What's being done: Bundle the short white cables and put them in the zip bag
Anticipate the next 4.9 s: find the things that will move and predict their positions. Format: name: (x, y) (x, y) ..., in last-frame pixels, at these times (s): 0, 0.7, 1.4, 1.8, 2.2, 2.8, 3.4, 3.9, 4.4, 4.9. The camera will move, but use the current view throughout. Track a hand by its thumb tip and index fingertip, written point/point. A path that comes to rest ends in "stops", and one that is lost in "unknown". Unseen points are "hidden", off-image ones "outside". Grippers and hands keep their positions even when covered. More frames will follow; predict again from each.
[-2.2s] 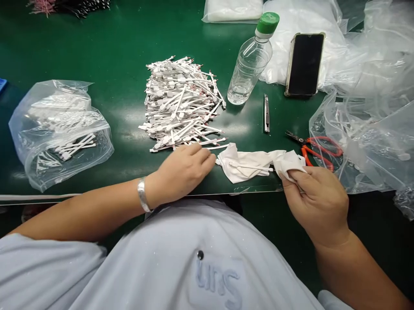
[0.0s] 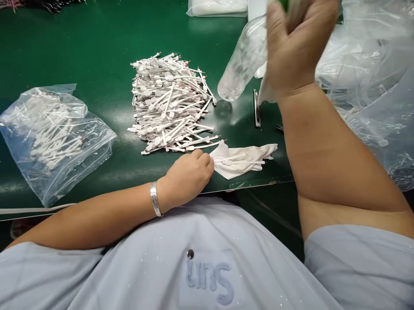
clear plastic bottle with green cap: (249, 52) (239, 67) stops
crumpled white wiping cloth: (267, 86) (237, 145) (240, 148) (241, 147) (245, 146) (260, 141) stops
short white cable: (232, 158) (215, 159) (219, 160) (221, 160) (224, 159) (232, 160) (222, 161) (198, 175) (189, 191) (173, 188)
short white cable: (254, 160) (254, 160) (254, 160) (254, 160) (254, 160) (254, 160) (270, 158) (285, 156) (175, 188) (165, 192)
left hand: (202, 168)/(205, 170) (210, 161)/(208, 162) (211, 161)/(208, 166) (210, 161)/(208, 167) (210, 160)/(206, 167) (212, 163)/(208, 164) (203, 158)/(205, 160) (184, 174)/(188, 173) (174, 178)/(176, 182) (159, 190)/(166, 188)
right hand: (228, 64)/(234, 61) (232, 158)/(223, 165) (236, 161)/(233, 168) (238, 160)/(236, 169) (244, 160)/(242, 169) (268, 137)/(265, 138) (266, 162)/(254, 154) (283, 146)/(298, 128) (183, 186)/(182, 177) (182, 194)/(176, 190)

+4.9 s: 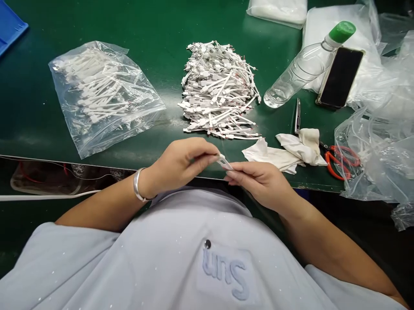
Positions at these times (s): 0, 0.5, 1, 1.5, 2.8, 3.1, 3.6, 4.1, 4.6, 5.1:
short white cable: (224, 163) (219, 175) (129, 131) (122, 117) hidden hidden hidden hidden hidden hidden
short white cable: (226, 162) (216, 170) (126, 128) (119, 114) hidden hidden hidden hidden hidden hidden
short white cable: hidden hidden hidden hidden (222, 150) (223, 153) (216, 152) (210, 161) (119, 127) hidden
left hand: (218, 160)/(218, 162) (213, 181)/(215, 184) (110, 139)/(117, 133) (117, 130)/(119, 124) (218, 154)/(217, 151) (210, 151)/(208, 154) (203, 153)/(203, 153) (196, 154)/(191, 164) (94, 131)/(101, 136) (145, 123)/(146, 116)
right hand: (231, 171)/(219, 168) (236, 163)/(222, 160) (217, 156)/(212, 149) (218, 156)/(214, 149) (228, 151)/(224, 152) (236, 153)/(232, 153) (234, 154)/(229, 155) (223, 156)/(232, 169) (215, 158)/(214, 161) (215, 159)/(212, 161)

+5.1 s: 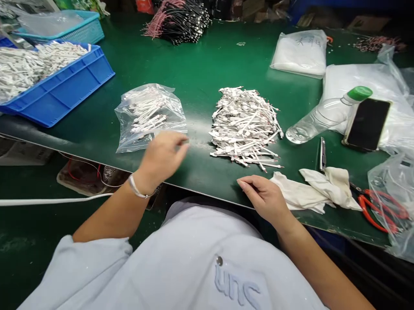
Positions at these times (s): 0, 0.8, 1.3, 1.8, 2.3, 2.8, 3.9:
bunch of short white cables: hidden (248, 131) (285, 132) (254, 141) (252, 145) (246, 147) (244, 157)
left hand: (186, 145)/(186, 140) (243, 136)/(244, 134) (254, 139)/(263, 142) (253, 152)/(259, 142) (252, 137)/(249, 148) (262, 150)/(258, 132) (269, 158)/(272, 161)
right hand: (241, 184)/(237, 186) (246, 183)/(241, 186) (275, 137)/(265, 132) (259, 125)/(266, 136) (249, 133)/(253, 140) (238, 146)/(242, 151) (252, 165)/(251, 139)

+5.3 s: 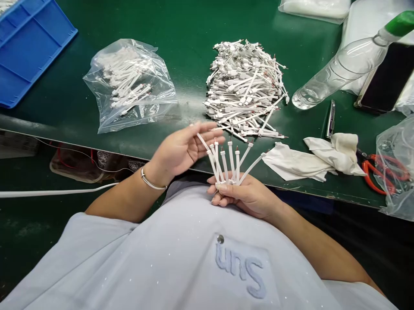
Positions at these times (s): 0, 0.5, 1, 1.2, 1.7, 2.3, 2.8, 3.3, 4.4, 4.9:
bunch of short white cables: (226, 165) (230, 162) (231, 166) (230, 163) (212, 156) (214, 157) (216, 158) (216, 156) (219, 153) (220, 155)
left hand: (197, 122)/(213, 123) (225, 138)/(232, 146) (253, 166)/(248, 162) (251, 160)/(251, 151) (217, 136)/(227, 132) (219, 137)/(228, 133) (218, 138)/(227, 135) (216, 135)/(226, 128) (216, 134)/(227, 121) (218, 133)/(230, 123)
right hand: (217, 186)/(210, 182) (215, 176)/(212, 171) (215, 188)/(210, 184) (215, 186)/(213, 186) (234, 165)/(235, 176) (233, 161)/(230, 166) (230, 163)/(227, 169) (227, 175)/(225, 181) (222, 179)/(218, 177) (215, 180)/(212, 186)

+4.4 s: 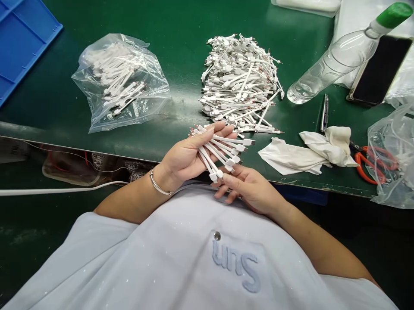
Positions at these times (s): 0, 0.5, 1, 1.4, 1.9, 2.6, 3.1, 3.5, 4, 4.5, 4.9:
bunch of short white cables: (217, 151) (218, 153) (216, 153) (219, 164) (220, 173) (215, 169) (216, 170) (216, 169) (219, 171) (214, 170) (206, 166)
left hand: (213, 131)/(223, 118) (215, 131)/(227, 120) (213, 128)/(224, 118) (228, 188)/(245, 185) (222, 187)/(226, 153) (202, 193)/(188, 188) (220, 174)/(210, 188) (222, 176)/(217, 184) (224, 172)/(215, 190) (222, 188)/(223, 196) (211, 178)/(226, 177)
right hand: (220, 176)/(216, 175) (213, 178)/(211, 184) (213, 182)/(213, 187) (225, 189)/(206, 180) (212, 185)/(203, 183) (207, 185)/(199, 182) (207, 190)/(202, 185) (211, 187)/(202, 182) (212, 185)/(204, 186) (203, 190)/(204, 202) (195, 188)/(198, 202)

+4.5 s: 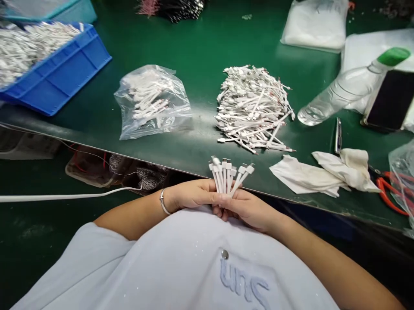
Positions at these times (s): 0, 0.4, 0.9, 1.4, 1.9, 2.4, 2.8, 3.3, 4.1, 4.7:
bunch of short white cables: (226, 178) (218, 174) (221, 177) (219, 174) (216, 158) (163, 127) (166, 117) hidden hidden hidden
left hand: (234, 195)/(233, 206) (224, 185)/(237, 187) (221, 174)/(230, 175) (222, 179)/(232, 173) (215, 181)/(217, 175) (157, 138)/(162, 143) (157, 122)/(162, 123) unknown
right hand: (214, 196)/(214, 210) (208, 194)/(208, 209) (209, 194)/(204, 207) (210, 191)/(213, 206) (205, 180)/(216, 191) (185, 160)/(180, 153) (163, 146)/(166, 128) (163, 145)/(167, 128) (216, 178)/(212, 165) (234, 156)/(233, 145)

